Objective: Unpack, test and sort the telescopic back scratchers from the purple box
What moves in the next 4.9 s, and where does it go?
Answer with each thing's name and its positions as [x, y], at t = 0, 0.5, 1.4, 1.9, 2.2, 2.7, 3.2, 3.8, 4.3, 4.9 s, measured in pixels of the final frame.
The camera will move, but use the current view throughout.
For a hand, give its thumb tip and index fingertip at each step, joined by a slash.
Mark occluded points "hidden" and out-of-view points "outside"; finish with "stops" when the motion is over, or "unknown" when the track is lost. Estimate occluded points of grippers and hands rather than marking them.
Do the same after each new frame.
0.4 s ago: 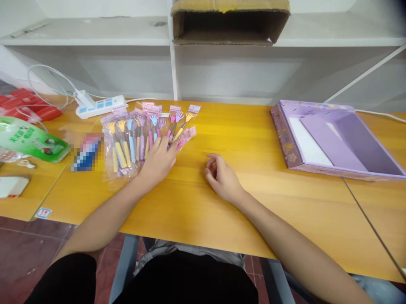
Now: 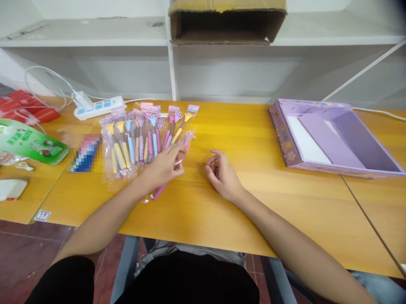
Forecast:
pink back scratcher: [173, 171] [181, 197] [177, 197] [179, 196] [180, 196] [177, 193] [176, 193] [179, 182] [191, 179] [215, 167]
pink handle grip: [160, 191] [169, 210] [165, 211] [166, 211] [167, 210] [164, 206] [162, 206] [170, 199] [180, 195] [198, 177]
clear plastic wrapper: [166, 182] [175, 203] [174, 200] [176, 200] [176, 200] [174, 197] [174, 196] [183, 176] [199, 171] [243, 144]
pink paper label: [189, 137] [205, 164] [203, 165] [204, 165] [205, 165] [205, 167] [203, 167] [214, 170] [206, 188] [206, 188]
purple back scratcher: hidden [167, 169] [178, 157] [177, 148] [164, 162] stops
clear plastic wrapper: hidden [172, 167] [181, 153] [181, 145] [168, 159] stops
pink paper label: hidden [201, 150] [190, 145] [186, 137] [189, 141] stops
left hand: [177, 165]/[184, 155] [193, 188]/[199, 182] [176, 161]/[178, 151] [167, 155]/[179, 145] [192, 171]/[193, 159] [198, 178]/[203, 165] [198, 178]/[202, 166] [192, 165]/[187, 154] [199, 176]/[198, 165] [202, 187]/[204, 183]
right hand: [206, 168]/[209, 152] [206, 162]/[210, 164] [206, 167]/[212, 168] [207, 167]/[212, 168] [211, 163]/[212, 161] [211, 161]/[209, 163] [207, 164]/[209, 165] [214, 163]/[214, 166] [209, 177]/[209, 170] [256, 136]/[241, 136]

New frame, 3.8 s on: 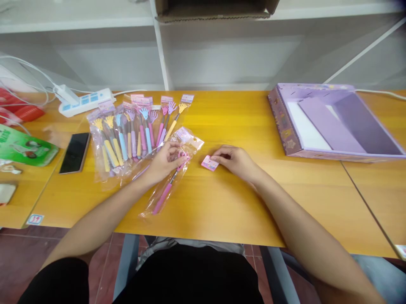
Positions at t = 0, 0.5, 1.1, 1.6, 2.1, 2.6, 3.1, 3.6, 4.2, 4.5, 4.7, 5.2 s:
pink back scratcher: [173, 179] [184, 176] [210, 161] [208, 160] [206, 157] [216, 175] [216, 189] [271, 158] [242, 123] [228, 127] [233, 123] [240, 124]
pink handle grip: [162, 198] [172, 194] [192, 173] [192, 169] [192, 167] [193, 172] [188, 177] [159, 148] [189, 164] [189, 159] [189, 158] [183, 159]
clear plastic wrapper: [176, 173] [191, 167] [240, 135] [255, 128] [255, 118] [253, 122] stops
pink paper label: [210, 163] [203, 182] stops
left hand: [187, 159]/[181, 148] [194, 171]/[193, 160] [198, 182]/[200, 178] [195, 172]/[192, 179] [193, 171]/[191, 176] [192, 177]/[186, 178] [191, 173]/[181, 178] [159, 144]/[152, 154] [178, 167]/[185, 167] [182, 165]/[186, 161] [184, 163]/[187, 161] [186, 160]/[182, 167]
right hand: [210, 156]/[211, 159] [205, 171]/[205, 164] [254, 125]/[238, 126] [251, 130]/[259, 122] [247, 138]/[251, 138] [199, 179]/[214, 175] [191, 179]/[208, 190] [255, 142]/[250, 160] [237, 133]/[241, 132] [232, 139]/[231, 134] [234, 136]/[232, 130] [226, 139]/[223, 136]

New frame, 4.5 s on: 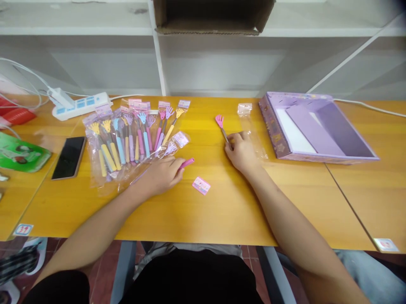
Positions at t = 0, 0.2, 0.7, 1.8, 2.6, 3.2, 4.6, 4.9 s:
pink back scratcher: [224, 132] [228, 128] [235, 129] [233, 133] stops
pink handle grip: [187, 163] [187, 162] [181, 163] hidden hidden hidden [210, 143] [210, 143]
purple back scratcher: [170, 149] [170, 149] [170, 149] [176, 160] [176, 161] [176, 160] [181, 162] [185, 168]
purple handle grip: [141, 177] [141, 177] [141, 177] [127, 190] [127, 190] [127, 189] hidden hidden
clear plastic wrapper: [173, 147] [173, 147] [173, 147] [179, 157] [178, 158] [178, 158] [184, 160] [188, 167]
pink paper label: [181, 139] [181, 139] [181, 139] [189, 151] [186, 152] [186, 152] [195, 152] [195, 161]
packaged purple back scratcher: [164, 127] [164, 127] [164, 127] [164, 127] [164, 131] [161, 136] [300, 125] [300, 125]
left hand: [181, 169]/[184, 165] [183, 167]/[185, 165] [185, 164]/[181, 171] [171, 164]/[169, 160] [166, 162]/[166, 157] [166, 164]/[168, 162] [173, 169]/[181, 151] [188, 172]/[191, 160]
right hand: [228, 144]/[227, 139] [230, 141]/[228, 135] [222, 143]/[220, 141] [198, 143]/[195, 144] [176, 130]/[164, 130] [163, 129]/[163, 131] [202, 165]/[196, 158] [206, 165]/[199, 154]

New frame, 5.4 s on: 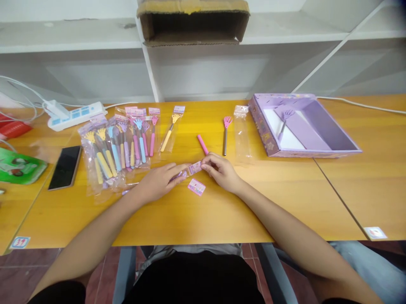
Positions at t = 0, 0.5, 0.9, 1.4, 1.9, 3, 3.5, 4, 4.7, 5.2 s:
purple back scratcher: [181, 175] [168, 164] [177, 162] [194, 174] [200, 162] [193, 169] [200, 182] [201, 179] [197, 178] [197, 177]
clear plastic wrapper: [184, 173] [179, 158] [188, 155] [194, 173] [234, 141] [243, 140] stops
pink paper label: [195, 167] [200, 181] [197, 189] stops
left hand: [183, 177]/[189, 168] [165, 170]/[168, 160] [172, 167]/[176, 160] [184, 181]/[185, 174] [179, 176]/[177, 176] [181, 174]/[182, 174] [183, 177]/[175, 180] [180, 173]/[173, 177] [177, 173]/[170, 176] [175, 170]/[167, 175]
right hand: [201, 164]/[202, 167] [201, 175]/[204, 178] [193, 200]/[194, 183] [195, 178]/[190, 170] [239, 142]/[231, 146] [192, 169]/[202, 170] [186, 175]/[198, 188] [189, 171]/[205, 184] [192, 171]/[207, 184] [196, 171]/[210, 184]

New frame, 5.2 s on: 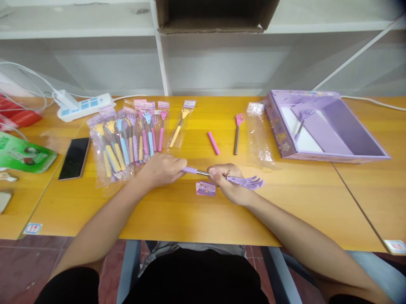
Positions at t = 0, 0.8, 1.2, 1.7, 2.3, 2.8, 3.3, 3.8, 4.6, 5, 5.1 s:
purple back scratcher: [225, 177] [232, 181] [273, 170] [268, 118] [244, 129] [248, 132] stops
purple handle grip: [190, 170] [165, 155] [153, 148] [170, 163] [182, 153] [191, 181] [201, 153] [222, 139] [223, 141] [221, 147] [221, 147]
yellow back scratcher: [180, 127] [180, 127] [180, 127] [180, 127] [180, 127] [180, 127] [180, 127] [180, 127] [182, 127] [184, 144] [183, 157]
clear plastic wrapper: [181, 125] [181, 125] [181, 125] [181, 125] [181, 125] [181, 125] [181, 125] [181, 125] [183, 127] [185, 146] [183, 161]
pink paper label: [189, 105] [189, 105] [189, 105] [189, 105] [189, 105] [189, 105] [189, 105] [189, 105] [188, 104] [191, 121] [191, 128]
left hand: [184, 167]/[175, 171] [191, 169]/[185, 178] [157, 148]/[153, 161] [170, 155]/[163, 168] [182, 156]/[184, 159] [187, 159]/[186, 159] [173, 156]/[178, 156] [168, 154]/[169, 147] [174, 156]/[176, 146] [181, 160]/[180, 159] [183, 164]/[185, 156]
right hand: [209, 169]/[222, 183] [196, 172]/[208, 191] [241, 158]/[246, 179] [260, 125]/[264, 134] [239, 137]/[238, 138] [198, 171]/[195, 170] [209, 157]/[207, 155] [228, 144]/[227, 137] [225, 143]/[217, 140] [229, 145]/[222, 144] [228, 146]/[221, 146]

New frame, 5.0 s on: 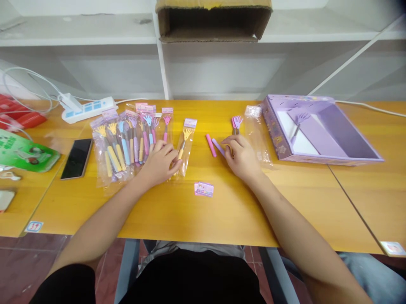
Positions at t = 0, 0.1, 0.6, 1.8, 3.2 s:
yellow back scratcher: [183, 145] [182, 158] [163, 187] [167, 197] [199, 168]
clear plastic wrapper: [185, 148] [182, 162] [162, 192] [161, 203] [270, 128]
pink paper label: [190, 123] [190, 130] [180, 152] [199, 169] [206, 186]
left hand: [180, 161]/[179, 160] [182, 165]/[184, 157] [179, 166]/[176, 148] [190, 181]/[197, 169] [195, 187]/[196, 184]
right hand: [227, 147]/[220, 145] [226, 148]/[219, 148] [200, 198]/[209, 187] [206, 169]/[205, 169] [271, 117]/[270, 124]

